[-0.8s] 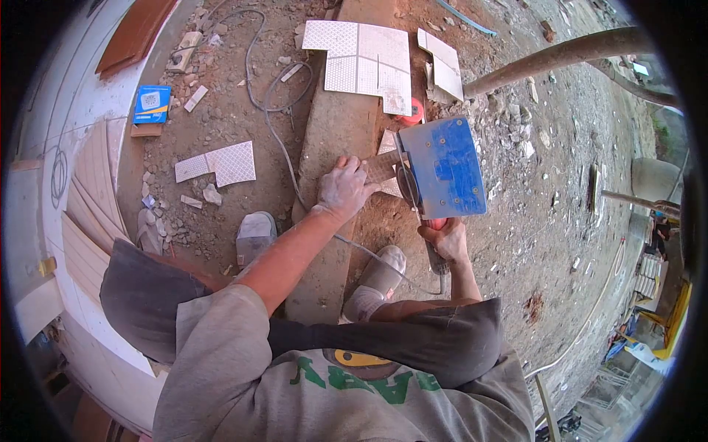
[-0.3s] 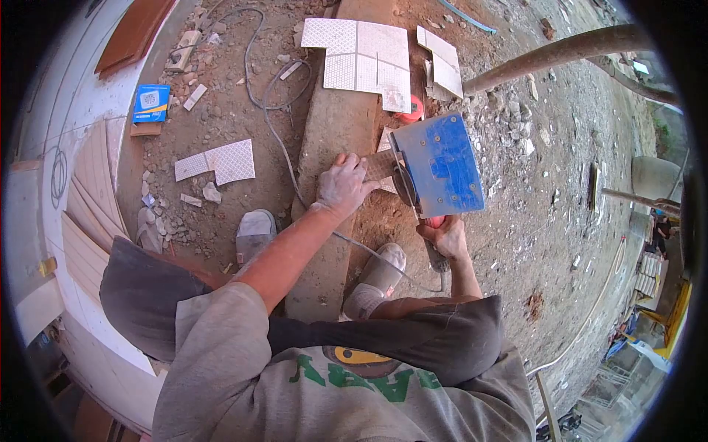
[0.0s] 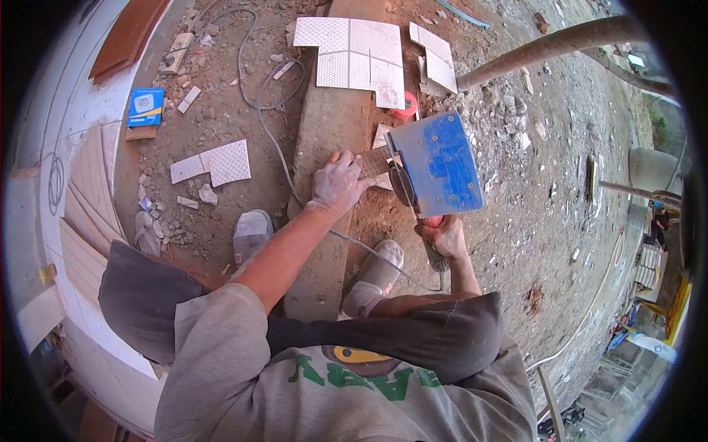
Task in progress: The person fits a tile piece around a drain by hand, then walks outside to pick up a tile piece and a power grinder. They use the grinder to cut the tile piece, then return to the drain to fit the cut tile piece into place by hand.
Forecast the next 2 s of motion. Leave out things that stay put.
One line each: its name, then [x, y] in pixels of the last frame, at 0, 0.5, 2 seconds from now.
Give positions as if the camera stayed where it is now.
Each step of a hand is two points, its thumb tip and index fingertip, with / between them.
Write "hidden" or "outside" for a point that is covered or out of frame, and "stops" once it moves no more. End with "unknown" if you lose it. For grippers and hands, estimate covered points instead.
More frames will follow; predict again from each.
power grinder with blue plate: [431, 175] [436, 172] [499, 217]
small brown tile piece: [373, 162] [361, 169] [402, 141]
left hand: [372, 185]/[358, 157] [367, 184]/[359, 170] [386, 156]/[398, 136]
right hand: [420, 228]/[431, 207] [420, 227]/[427, 215] [492, 227]/[482, 223]

